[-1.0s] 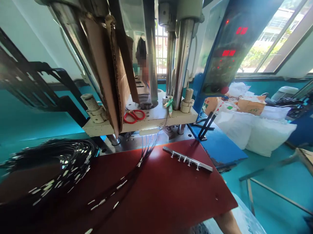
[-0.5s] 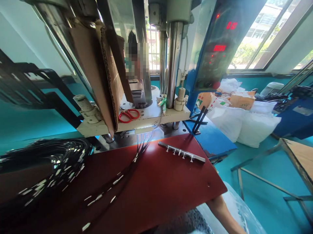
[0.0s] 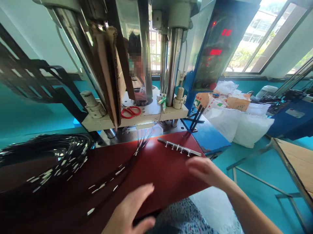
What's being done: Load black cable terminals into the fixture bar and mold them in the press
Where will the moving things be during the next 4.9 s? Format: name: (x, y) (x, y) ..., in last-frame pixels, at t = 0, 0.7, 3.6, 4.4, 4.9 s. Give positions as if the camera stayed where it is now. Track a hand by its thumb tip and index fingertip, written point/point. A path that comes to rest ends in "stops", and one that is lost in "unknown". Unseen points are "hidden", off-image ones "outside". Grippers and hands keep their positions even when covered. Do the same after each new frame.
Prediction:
white plastic molding runner: (177, 149) (178, 134) hidden hidden hidden
bunch of black cables with metal terminals: hidden hidden outside (149, 187) (164, 174)
left hand: (148, 215)/(153, 188) (171, 154)/(165, 140) unknown
right hand: (192, 170)/(191, 171) (188, 137)/(185, 139) outside (166, 177)/(160, 184) (189, 156)/(179, 145)

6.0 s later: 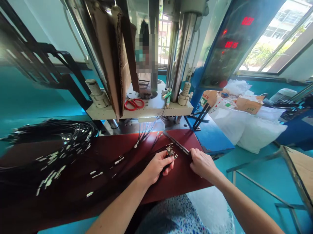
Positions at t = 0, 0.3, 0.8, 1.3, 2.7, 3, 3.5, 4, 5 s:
dark metal fixture bar: (181, 148) (184, 148) (177, 147) (180, 149) (177, 149) stops
left hand: (175, 157)/(172, 160) (177, 161)/(173, 163) (179, 166)/(176, 169) (178, 160)/(174, 161) (176, 157)/(176, 163) (177, 158)/(175, 164) (172, 153)/(169, 155) (171, 151)/(166, 153) (166, 143)/(167, 147)
right hand: (196, 160)/(193, 157) (189, 162)/(188, 161) (183, 157)/(175, 158) (185, 158)/(180, 151) (184, 159)/(179, 152) stops

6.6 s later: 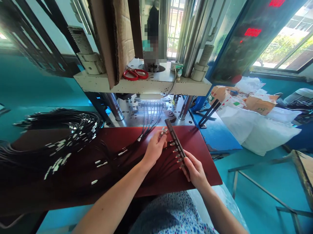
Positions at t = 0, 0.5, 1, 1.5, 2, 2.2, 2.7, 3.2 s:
dark metal fixture bar: (178, 147) (177, 147) (175, 147) (176, 149) (174, 148) (174, 148) (172, 149) (166, 153)
bunch of black cables with metal terminals: (156, 165) (156, 166) (155, 166) (155, 167) (155, 166) (155, 167) (154, 167) (151, 169)
left hand: (168, 135)/(167, 136) (171, 139)/(169, 148) (169, 139)/(166, 148) (154, 127)/(161, 135) (164, 135)/(164, 139) (165, 136)/(165, 141) (167, 136)/(162, 144) (161, 146)/(160, 150)
right hand: (185, 157)/(179, 150) (186, 158)/(180, 151) (182, 160)/(178, 151) (185, 158)/(180, 151) (185, 158)/(179, 151) (184, 158)/(179, 151) (183, 159)/(177, 152) (175, 161)/(171, 157)

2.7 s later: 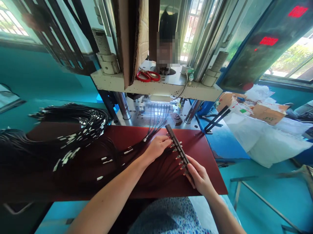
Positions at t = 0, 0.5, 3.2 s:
dark metal fixture bar: (181, 153) (175, 157) (167, 151)
bunch of black cables with metal terminals: (159, 170) (155, 171) (144, 163)
bunch of black cables with molded ends: (140, 144) (140, 144) (181, 168)
left hand: (173, 139)/(168, 147) (167, 149)/(165, 152) (193, 174)/(194, 186)
right hand: (188, 164)/(182, 156) (180, 165)/(176, 161) unknown

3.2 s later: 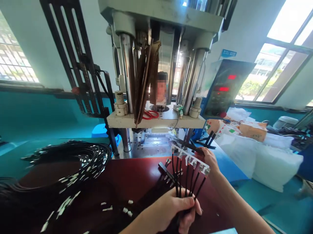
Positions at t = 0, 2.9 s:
left hand: (196, 197)/(199, 210) (89, 138)/(90, 137)

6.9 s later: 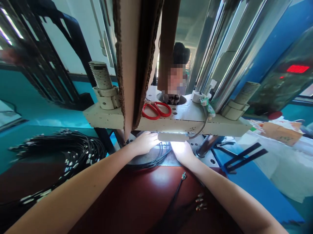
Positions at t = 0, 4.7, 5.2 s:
bunch of black cables with metal terminals: (151, 162) (155, 159) (156, 158)
right hand: (173, 144)/(171, 141) (181, 139)/(176, 136) (185, 140)/(179, 136)

